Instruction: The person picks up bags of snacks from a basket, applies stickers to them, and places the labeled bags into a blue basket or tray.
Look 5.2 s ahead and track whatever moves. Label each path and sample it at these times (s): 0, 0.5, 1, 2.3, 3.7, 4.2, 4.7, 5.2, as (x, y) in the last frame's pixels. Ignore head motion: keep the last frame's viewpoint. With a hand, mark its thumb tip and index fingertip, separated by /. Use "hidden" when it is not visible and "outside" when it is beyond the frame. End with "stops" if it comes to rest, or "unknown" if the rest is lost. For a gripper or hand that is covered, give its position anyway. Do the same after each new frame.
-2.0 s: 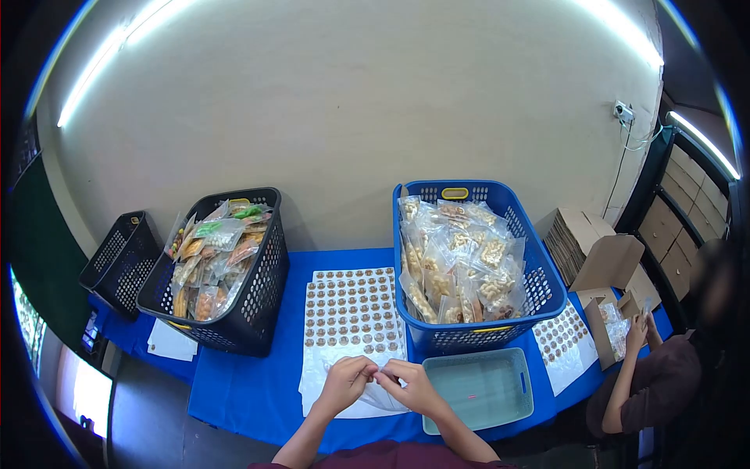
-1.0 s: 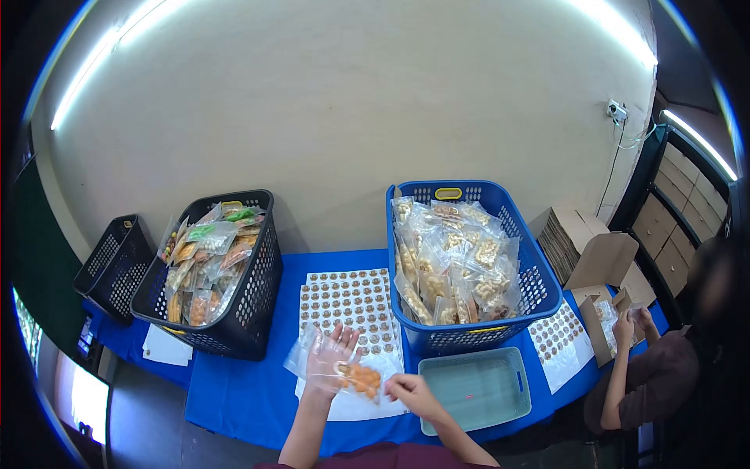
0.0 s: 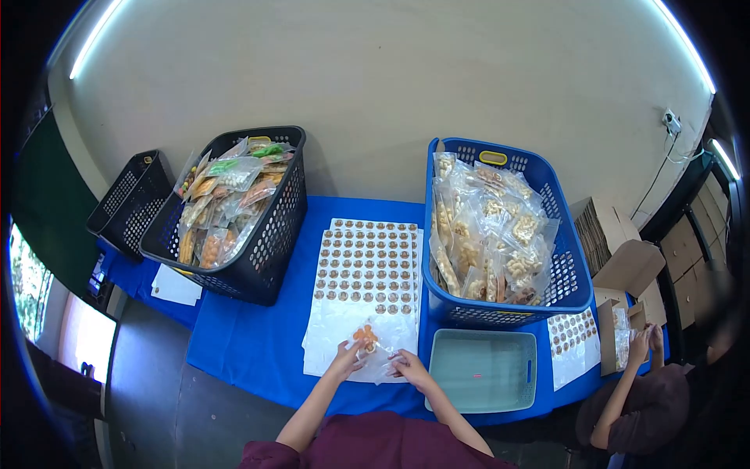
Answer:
clear bag of small orange snacks: (370, 346) (405, 351) (457, 358) (523, 292) stops
clear bag of orange stick snacks: hidden hidden hidden hidden hidden (295, 339) (282, 342) (191, 329)
left hand: (360, 340)/(351, 341) (404, 346)/(409, 333) (361, 341)/(373, 333) (320, 336)/(321, 327) (198, 190)/(199, 182) (253, 323)/(255, 324) (272, 347)/(278, 329) (191, 337)/(188, 324)
right hand: (393, 364)/(389, 359) (431, 355)/(434, 341) (488, 358)/(488, 359) (469, 357)/(467, 350) (329, 373)/(332, 368) (306, 362)/(340, 346) (302, 372)/(304, 375) (380, 321)/(389, 305)

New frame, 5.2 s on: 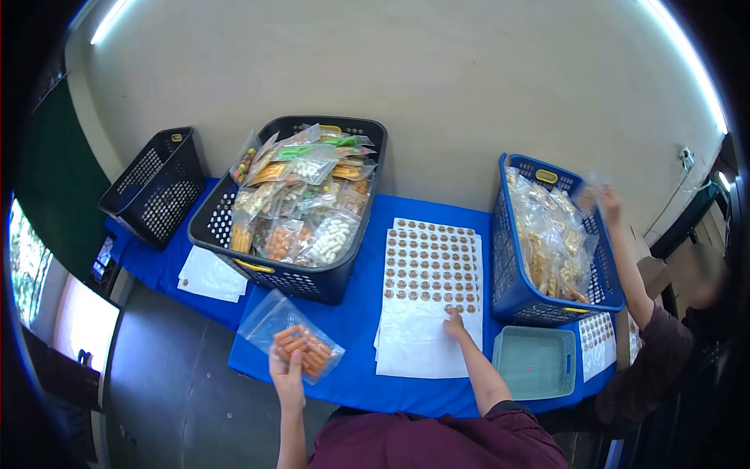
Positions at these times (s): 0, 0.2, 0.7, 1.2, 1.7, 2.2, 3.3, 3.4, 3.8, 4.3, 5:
clear bag of orange stick snacks: (294, 340) (253, 359) (272, 347) (287, 344) (311, 343) (445, 329) (504, 330) (506, 330) (508, 335) (511, 339) (518, 343)
round brown sticker: (449, 310) (449, 310) (449, 313) (441, 320) (427, 332) (481, 353) (515, 331) (514, 332) (521, 335) (524, 341) (528, 343)
left hand: (298, 350)/(288, 333) (252, 367)/(246, 354) (271, 356)/(266, 344) (288, 352)/(284, 339) (313, 352)/(310, 339) (447, 338)/(446, 324) (507, 335)/(503, 324) (509, 337)/(503, 325) (503, 336)/(503, 329) (508, 342)/(506, 336) (519, 350)/(512, 338)
right hand: (442, 320)/(451, 304) (443, 318)/(455, 302) (444, 323)/(448, 314) (385, 348)/(395, 330) (433, 335)/(428, 333) (480, 358)/(478, 349) (516, 331)/(523, 322) (514, 331)/(514, 327) (518, 338)/(517, 333) (521, 338)/(520, 341) (524, 339)/(523, 342)

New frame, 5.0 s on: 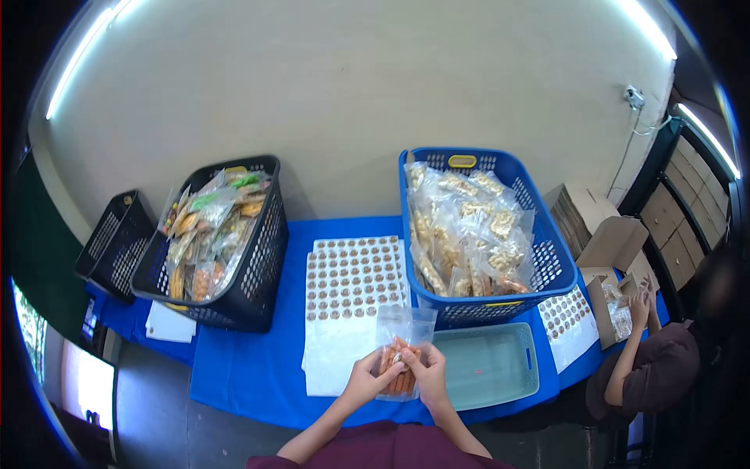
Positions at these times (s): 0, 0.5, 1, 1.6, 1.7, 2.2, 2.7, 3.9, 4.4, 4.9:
clear bag of orange stick snacks: (401, 356) (415, 352) (416, 356) (414, 358) (411, 356) (397, 345) (391, 345) (401, 367) (410, 376) (384, 363)
left hand: (401, 365)/(397, 351) (412, 364)/(410, 353) (410, 371)/(412, 362) (414, 372)/(411, 355) (411, 371)/(410, 355) (392, 351)/(390, 338) (388, 341)/(387, 338) (394, 349)/(399, 351) (413, 353)/(412, 356) (394, 329)/(397, 337)
right hand: (405, 352)/(406, 355) (422, 347)/(421, 352) (420, 354)/(418, 348) (415, 349)/(414, 346) (413, 350)/(411, 344) (398, 353)/(396, 337) (391, 358)/(393, 339) (426, 373)/(443, 344) (428, 382)/(435, 385) (442, 402)/(454, 383)

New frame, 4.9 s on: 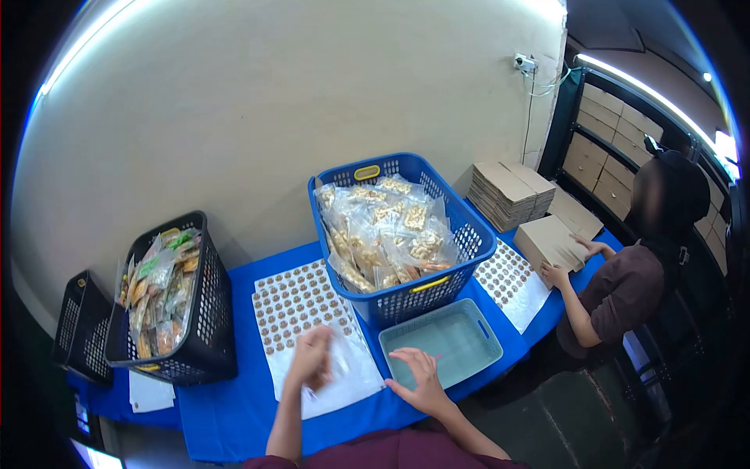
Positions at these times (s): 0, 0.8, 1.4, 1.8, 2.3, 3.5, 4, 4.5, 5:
clear bag of orange stick snacks: (328, 362) (376, 370) (363, 364) (425, 266) stops
clear bag of cashew-shaped snacks: hidden hidden hidden hidden (137, 317) (137, 317) (132, 318) (164, 362) (242, 393)
left hand: (327, 330)/(333, 337) (376, 350)/(372, 350) (305, 341)/(315, 345) (273, 383)/(270, 370) (241, 405)/(239, 398) (116, 318)/(113, 310) (136, 329)/(129, 322) (148, 372)/(145, 368) (193, 392)/(190, 370)
right hand: (390, 383)/(393, 362) (389, 370)/(393, 367) (400, 368)/(380, 372) (437, 282)/(438, 266) (419, 270)/(423, 257) (274, 377)/(274, 373) (283, 398)/(284, 392) (241, 401)/(241, 396) (262, 395)/(262, 391)

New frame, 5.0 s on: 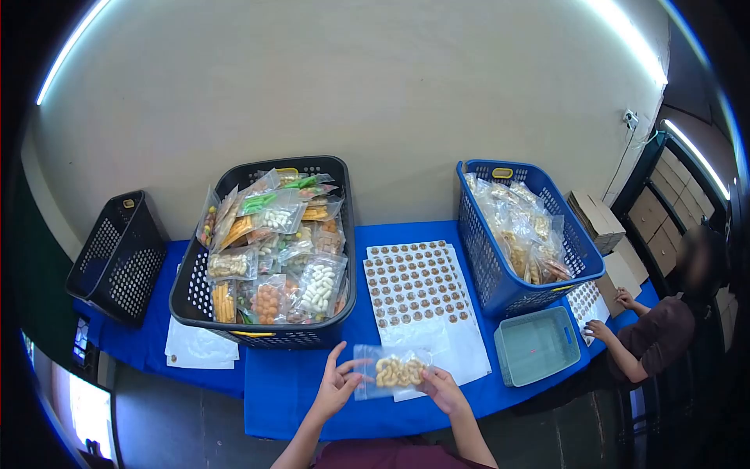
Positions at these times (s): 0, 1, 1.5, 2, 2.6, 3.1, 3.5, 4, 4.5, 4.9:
clear bag of cashew-shaped snacks: (394, 372) (400, 341) (425, 342) (435, 346) (459, 340) (501, 337) (501, 333) (502, 328) (495, 322) (493, 318)
round brown sticker: (464, 315) (464, 315) (464, 315) (463, 314) (473, 324) (521, 332) (501, 340) (503, 335) (496, 328) (493, 323)
left hand: (360, 375)/(347, 346) (402, 346)/(398, 339) (427, 345)/(423, 340) (437, 350)/(433, 346) (462, 345)/(456, 339) (502, 339)/(494, 332) (495, 336)/(492, 331) (503, 336)/(495, 327) (498, 330)/(488, 322) (495, 325)/(486, 316)
right hand: (424, 373)/(416, 370) (456, 327)/(460, 316) (454, 331)/(456, 316) (454, 329)/(460, 312) (476, 333)/(473, 328) (527, 329)/(525, 318) (510, 338)/(518, 321) (510, 334)/(517, 319) (500, 326)/(507, 314) (500, 319)/(502, 309)

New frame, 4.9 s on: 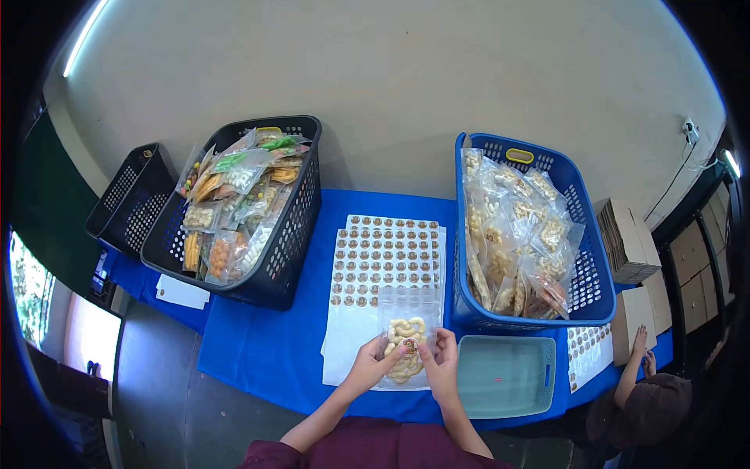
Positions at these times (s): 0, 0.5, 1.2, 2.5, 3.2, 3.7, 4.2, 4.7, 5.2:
clear bag of cashew-shaped snacks: (408, 340) (412, 358) (416, 378) (408, 383) (395, 376) (385, 374) (374, 386) (355, 410) (321, 437)
round brown sticker: (409, 346) (413, 369) (418, 392) (407, 398) (392, 389) (381, 389) (370, 400) (349, 423) (312, 451)
left hand: (404, 350)/(405, 333) (409, 376)/(409, 354) (412, 392)/(417, 375) (393, 396)/(397, 387) (383, 380)/(390, 371) (372, 382)/(377, 370) (363, 394)/(370, 380) (341, 422)/(349, 405) (311, 435)/(316, 433)
right hand: (418, 344)/(432, 331) (418, 362)/(421, 364) (435, 364)/(432, 362) (416, 386)/(410, 379) (394, 395)/(396, 378) (387, 392)/(389, 376) (376, 403)/(378, 390) (359, 415)/(358, 409) (318, 447)/(327, 435)

